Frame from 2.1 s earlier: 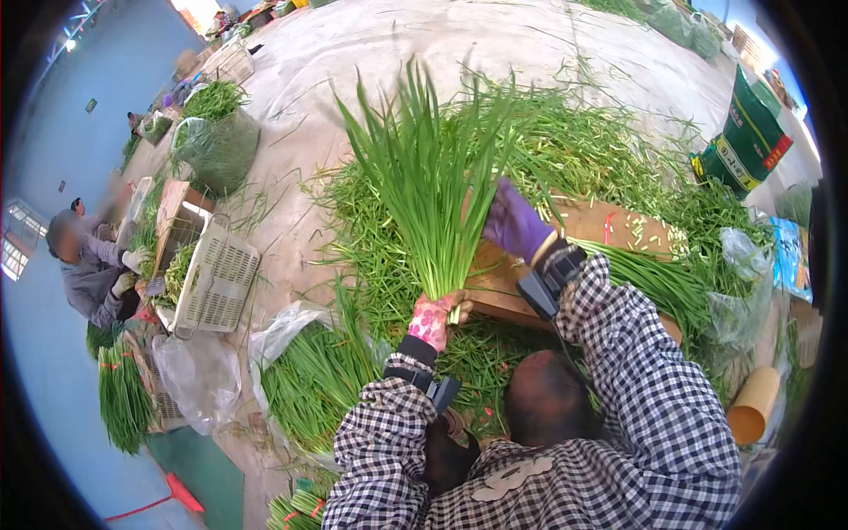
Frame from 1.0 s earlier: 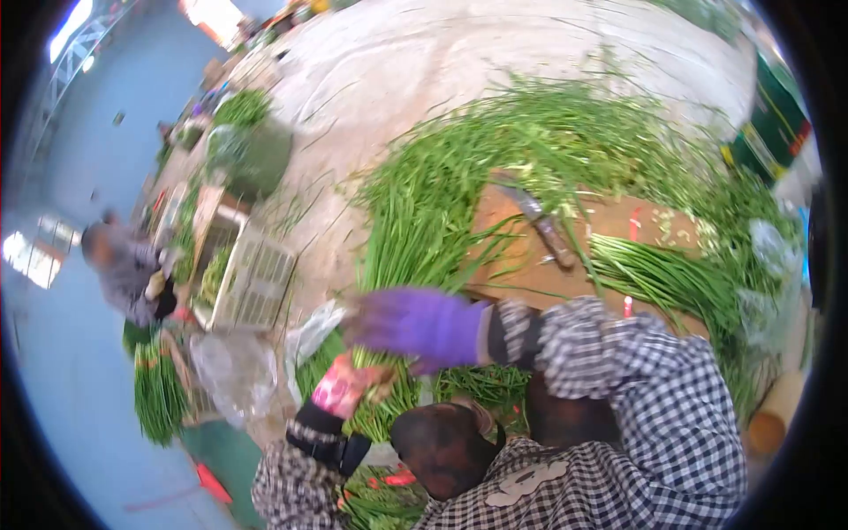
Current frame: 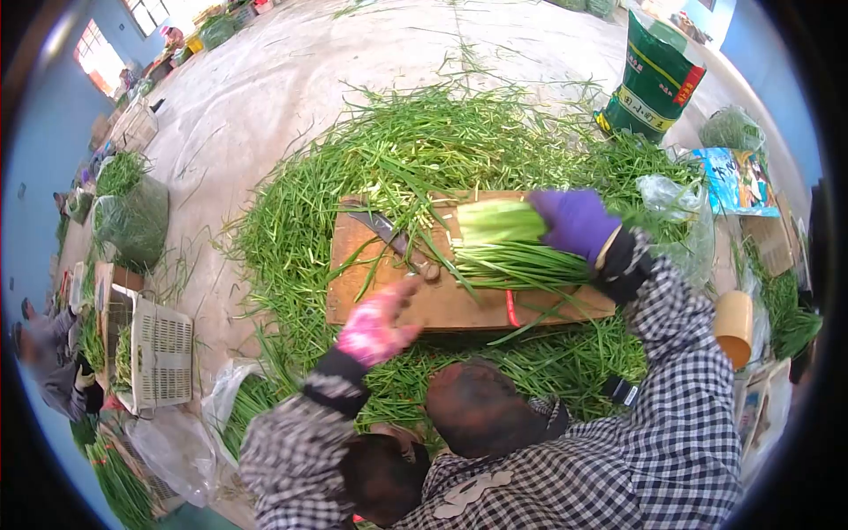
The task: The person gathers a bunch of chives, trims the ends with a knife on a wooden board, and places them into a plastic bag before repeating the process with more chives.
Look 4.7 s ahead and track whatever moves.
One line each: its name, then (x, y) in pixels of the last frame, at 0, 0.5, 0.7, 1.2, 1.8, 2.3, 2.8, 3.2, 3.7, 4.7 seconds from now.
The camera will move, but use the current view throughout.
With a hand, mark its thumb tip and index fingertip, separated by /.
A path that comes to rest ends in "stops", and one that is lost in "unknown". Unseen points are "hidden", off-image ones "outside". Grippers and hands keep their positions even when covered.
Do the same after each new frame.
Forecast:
bunch of green chives: (550, 223) (551, 251) (546, 252) stops
bunch of green chives: hidden hidden hidden hidden hidden (295, 414) (277, 434) (281, 424) (275, 416) (229, 427)
left hand: (421, 323)/(416, 280) (428, 317)/(420, 298) (477, 281)/(460, 245) (494, 251)/(498, 250) (284, 334)/(256, 297) (345, 445)/(329, 456) (309, 469)/(316, 463) (325, 451)/(318, 440) (315, 436)/(313, 426) (243, 456)/(219, 442)
right hand: (540, 232)/(537, 206) (517, 258)/(516, 238) (515, 260)/(513, 239) (515, 261)/(511, 226) (513, 262)/(503, 216) (450, 319)/(418, 292) (414, 337)/(394, 320) (345, 364)/(325, 347) (346, 379)/(335, 361) (229, 412)/(229, 414)

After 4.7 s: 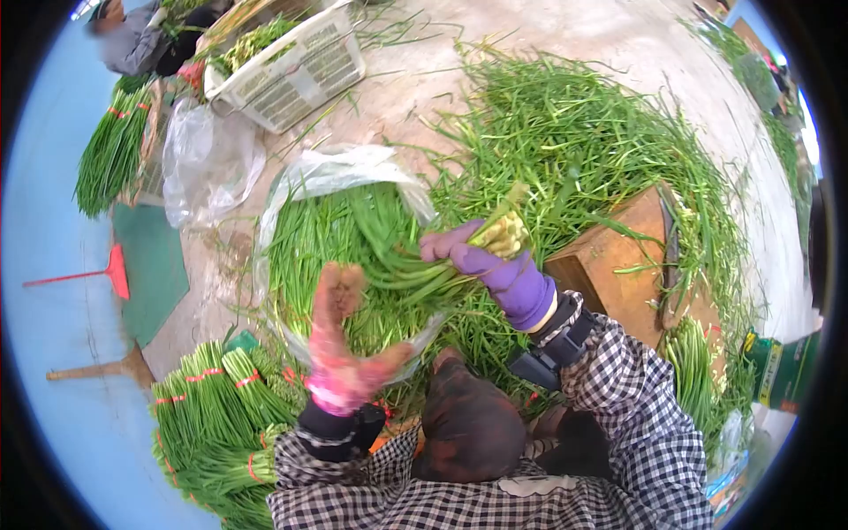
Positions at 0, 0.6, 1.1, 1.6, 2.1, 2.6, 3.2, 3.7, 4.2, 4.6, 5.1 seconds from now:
bunch of green chives: (417, 269) (494, 251) (542, 264) (536, 279) (532, 283) (528, 287) (504, 255) (623, 190) (658, 251) (544, 252) (611, 313)
wooden-handled knife: (670, 258) (670, 258) (675, 251) (672, 234) (653, 265) (637, 275) (669, 240) (692, 282) stops
left hand: (406, 337)/(359, 265) (543, 259)/(537, 209) (602, 276)/(601, 242) (591, 279)/(584, 255) (592, 272)/(584, 255) (592, 266)/(587, 258) (529, 240)/(519, 194) (386, 113)/(414, 116) (494, 189)/(512, 191) (523, 181)/(516, 161) (659, 288)/(661, 253)
right hand: (455, 257)/(435, 251) (654, 257)/(677, 224) (675, 281)/(691, 252) (676, 279)/(688, 256) (657, 316)/(666, 309) (639, 323)/(647, 315) (664, 275)/(672, 269) (662, 392)/(641, 379) (720, 286)/(707, 259) (756, 246)/(733, 231) (627, 295)/(627, 271)

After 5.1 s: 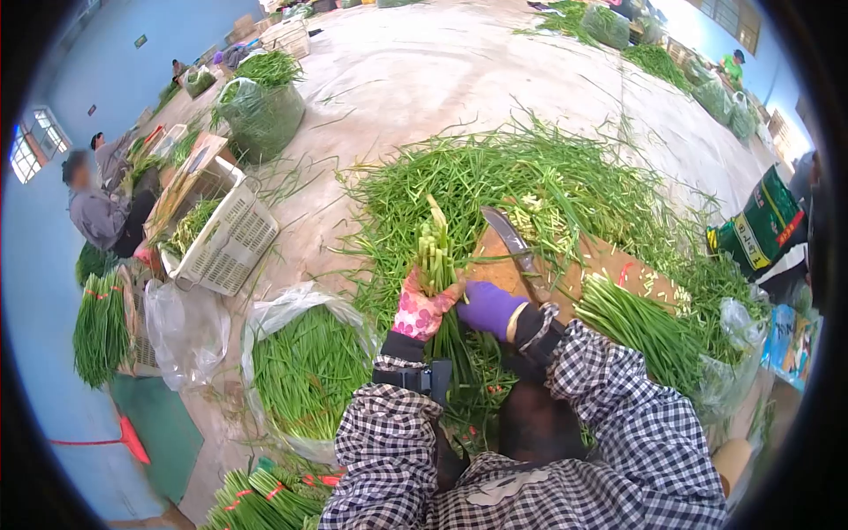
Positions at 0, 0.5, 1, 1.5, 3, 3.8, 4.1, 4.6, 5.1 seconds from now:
bunch of green chives: (445, 315) (415, 319) (415, 333) (408, 348) (477, 256) (473, 253) (500, 214) (370, 209) (262, 291)
wooden-handled knife: (521, 254) (521, 252) (516, 256) (498, 284) hidden hidden hidden hidden (481, 259)
left hand: (461, 282)/(451, 262) (471, 308)/(457, 279) (467, 312)/(459, 284) (463, 306)/(461, 302) (392, 267)/(404, 261) (354, 254)/(352, 249) (369, 243)/(353, 225) (412, 257)/(396, 231) (287, 269)/(293, 262)
right hand: (456, 299)/(457, 284) (536, 293)/(550, 275) (535, 294)/(540, 282) (530, 326)/(533, 311) (511, 204)/(495, 177) (466, 203)/(468, 204) (491, 138)/(484, 137) (321, 236)/(310, 211) (401, 328)/(400, 245)

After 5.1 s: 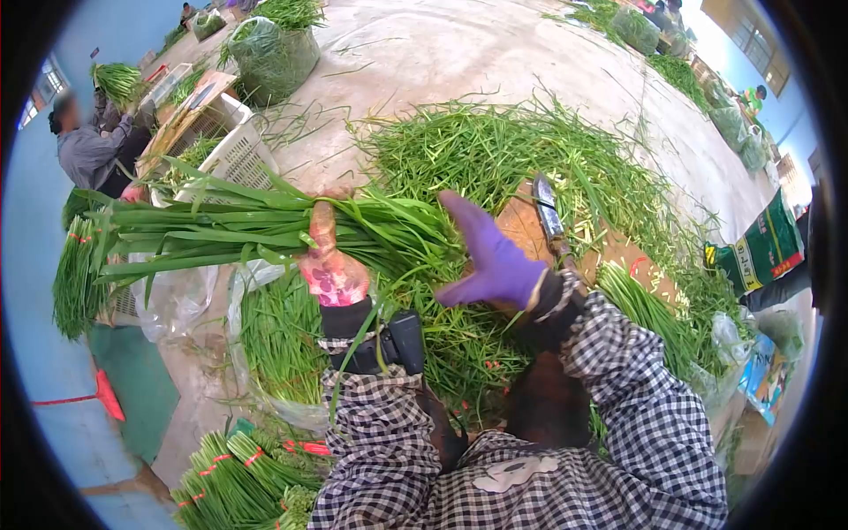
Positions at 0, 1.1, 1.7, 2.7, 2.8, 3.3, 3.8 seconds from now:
bunch of green chives: (285, 229) (312, 259) (324, 256) (333, 249) (342, 244) (330, 248) (337, 247)
left hand: (323, 204)/(328, 197) (216, 266)/(238, 272) (243, 244)/(262, 254) (234, 262)/(256, 261) (244, 261)/(266, 253) (233, 261)/(258, 262) (236, 251)/(259, 258)
right hand: (443, 289)/(453, 195) (603, 138)/(591, 141) (436, 226)/(433, 209) (495, 259)/(489, 240) (464, 258)/(447, 264) (558, 213)/(546, 213) (459, 264)/(456, 264)

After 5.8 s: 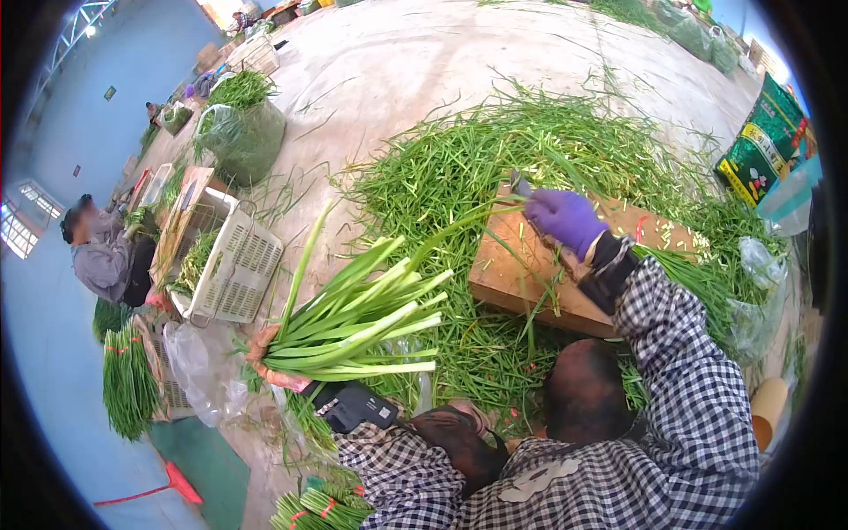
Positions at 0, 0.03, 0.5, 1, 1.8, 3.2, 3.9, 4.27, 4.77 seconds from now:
bunch of green chives: (331, 331) (331, 333) (357, 339) (357, 333) (356, 321) (348, 321) (358, 310) (355, 309) (350, 307)
left hand: (253, 326)/(257, 331) (255, 345)/(261, 351) (291, 364)/(296, 355) (256, 332)/(277, 341) (261, 327)/(275, 327) (251, 336)/(273, 337) (269, 331)/(284, 318) (270, 330)/(287, 314) (263, 338)/(278, 316)
right hand: (531, 210)/(532, 202) (540, 222)/(540, 208) (446, 291)/(428, 271) (478, 262)/(458, 247) (461, 316)/(443, 278) (543, 200)/(555, 165) (462, 271)/(461, 251) (467, 292)/(462, 280) (509, 241)/(502, 208)

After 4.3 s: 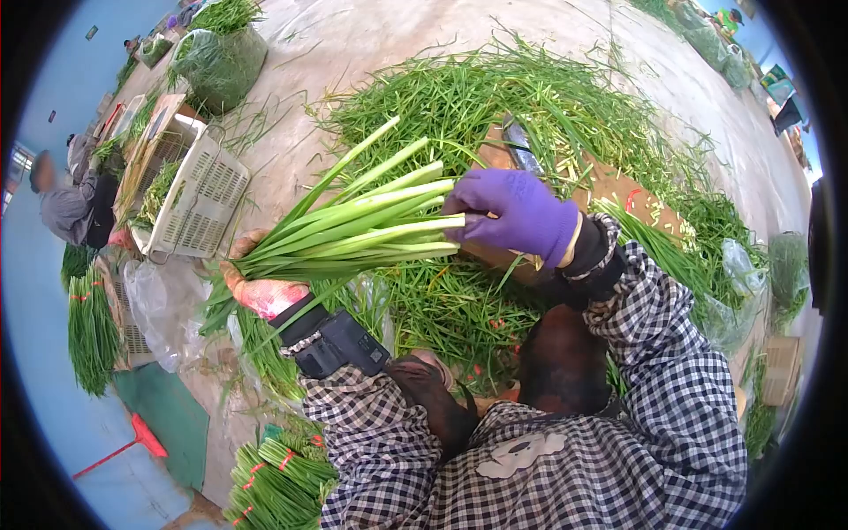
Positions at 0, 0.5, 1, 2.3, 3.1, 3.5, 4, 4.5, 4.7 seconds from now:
bunch of green chives: (322, 241) (316, 239) (300, 234) (341, 263) (485, 258) (475, 278) (456, 247) (451, 299) (451, 303)
left hand: (225, 264)/(244, 244) (217, 273)/(234, 247) (211, 279)/(227, 250) (366, 249)/(358, 190) (453, 234)/(430, 165) (484, 246)/(466, 196) (490, 252)/(481, 206) (483, 252)/(478, 215) (455, 228)/(456, 200)
right hand: (461, 230)/(455, 215) (507, 181)/(502, 145) (539, 138)/(547, 124) (499, 142)/(406, 139) (482, 297)/(449, 259) (475, 302)/(435, 264) (477, 216)/(460, 187) (421, 205)/(383, 160) (396, 288)/(352, 239)

